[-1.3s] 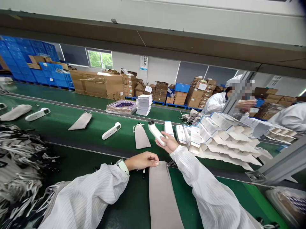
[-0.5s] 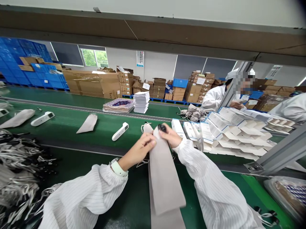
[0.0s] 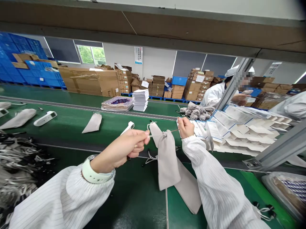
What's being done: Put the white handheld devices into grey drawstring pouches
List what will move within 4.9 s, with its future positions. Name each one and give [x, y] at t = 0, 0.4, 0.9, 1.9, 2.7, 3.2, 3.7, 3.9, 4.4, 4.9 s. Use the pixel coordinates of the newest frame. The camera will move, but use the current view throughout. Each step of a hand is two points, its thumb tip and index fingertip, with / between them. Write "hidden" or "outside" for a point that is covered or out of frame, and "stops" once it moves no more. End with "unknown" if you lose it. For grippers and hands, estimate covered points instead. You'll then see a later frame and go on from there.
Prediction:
grey drawstring pouch: [167, 159] [158, 158] [181, 134] [207, 141] [207, 141] [207, 141] [207, 141] [207, 141] hidden hidden
white handheld thermometer: [128, 128] [128, 128] [128, 128] [154, 131] [170, 129] hidden hidden hidden hidden hidden
grey drawstring pouch: [187, 186] [187, 186] [187, 186] [174, 194] [174, 186] [144, 165] [159, 177] [175, 135] [183, 134] [204, 144]
left hand: [147, 129]/[143, 142] [149, 128]/[152, 136] [178, 193]/[184, 176] [159, 171]/[163, 171] [165, 155]/[161, 160] [151, 136]/[148, 141] [157, 136]/[161, 141] [160, 141]/[164, 148] [83, 162]/[87, 159] outside
right hand: [178, 117]/[176, 123] [150, 153]/[144, 133] [182, 122]/[190, 119] [159, 136]/[160, 133] [173, 115]/[176, 113] [163, 125]/[162, 132] [154, 155]/[149, 148] [172, 127]/[175, 120] [182, 138]/[186, 134] [186, 139]/[187, 135]

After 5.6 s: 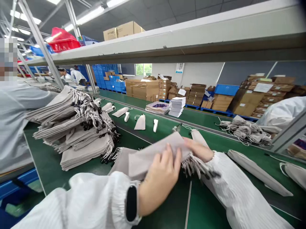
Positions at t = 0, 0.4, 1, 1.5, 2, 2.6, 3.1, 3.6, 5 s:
white handheld thermometer: [155, 125] [155, 125] [155, 125] [155, 125] [155, 125] [155, 125] [155, 125] [199, 134] hidden
grey drawstring pouch: [210, 183] [210, 183] [210, 183] [210, 183] [210, 183] [210, 183] [218, 186] [203, 166] [232, 146]
stack of grey drawstring pouches: [155, 156] [168, 185] [167, 187] [153, 151] stops
stack of grey drawstring pouches: hidden [59, 135] [71, 131] [158, 169] [199, 194] [188, 176] stops
left hand: [169, 166]/[177, 154] [116, 133]/[112, 137] [79, 125]/[83, 118] [159, 155]/[160, 139] [174, 203]/[183, 182] [179, 177]/[175, 179] [196, 161]/[198, 160] [200, 156]/[199, 156] [190, 127]/[189, 133]
right hand: [182, 146]/[172, 145] [181, 169]/[175, 161] [181, 170]/[176, 162] [185, 151]/[181, 128] [221, 177]/[217, 174] [201, 160]/[195, 151] [199, 163]/[199, 157] [197, 136]/[202, 128] [197, 139]/[190, 136]

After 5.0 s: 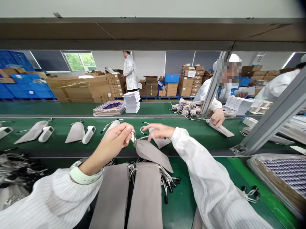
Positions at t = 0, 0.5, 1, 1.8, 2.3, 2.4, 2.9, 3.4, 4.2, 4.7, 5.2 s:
grey drawstring pouch: [153, 155] [188, 143] [206, 138] stops
white handheld thermometer: [83, 137] [83, 137] [83, 137] [152, 133] [152, 122] [151, 122] hidden hidden hidden hidden hidden
grey drawstring pouch: hidden hidden hidden [151, 192] [154, 183] [152, 183] [121, 185] [108, 178] [169, 132] [198, 138] [198, 138]
white handheld thermometer: [89, 134] [89, 134] [89, 134] [89, 134] [89, 134] [89, 134] [89, 134] [89, 134] [89, 134] [134, 135] [136, 122]
grey drawstring pouch: hidden hidden hidden hidden hidden hidden hidden hidden [163, 191] [163, 191] [163, 184]
left hand: [134, 127]/[136, 135] [55, 184]/[61, 177] [90, 186]/[102, 173] [152, 167]/[152, 171] [158, 149]/[152, 152] [156, 146]/[151, 149] [143, 135]/[141, 142] [139, 137]/[138, 142] [157, 161]/[160, 154] [153, 163]/[152, 165] [154, 151]/[152, 157]

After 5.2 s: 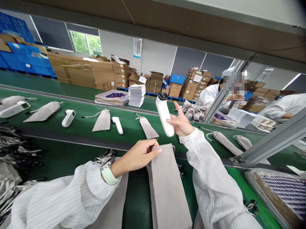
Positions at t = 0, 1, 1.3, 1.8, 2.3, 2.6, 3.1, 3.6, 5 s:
grey drawstring pouch: [167, 186] [141, 163] [160, 162] [170, 128] [178, 134] stops
white handheld thermometer: [118, 125] [118, 125] [118, 125] [118, 125] [149, 130] [152, 130] [163, 119] [164, 132] hidden
grey drawstring pouch: hidden [170, 195] [170, 195] [170, 195] [170, 195] [170, 195] [158, 190] [159, 192] [167, 170]
left hand: [162, 150]/[158, 155] [150, 134]/[146, 135] [153, 136]/[146, 149] [175, 193]/[182, 180] [163, 181]/[160, 180] [169, 198]/[175, 181] [152, 156]/[152, 154] [150, 157]/[147, 158] [149, 135]/[143, 151]
right hand: [166, 122]/[173, 104] [159, 121]/[154, 130] [176, 113]/[172, 119] [168, 123]/[170, 114] [156, 138]/[155, 130] [155, 137]/[152, 135] [164, 122]/[167, 110] [167, 119]/[172, 110] [165, 126]/[159, 129]

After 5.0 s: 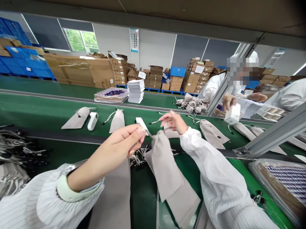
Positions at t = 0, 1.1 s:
grey drawstring pouch: [165, 165] [196, 130]
white handheld thermometer: [142, 125] [154, 124]
left hand: [145, 130]/[140, 147] [152, 152]/[155, 148]
right hand: [164, 121]/[158, 124] [159, 131]/[156, 124]

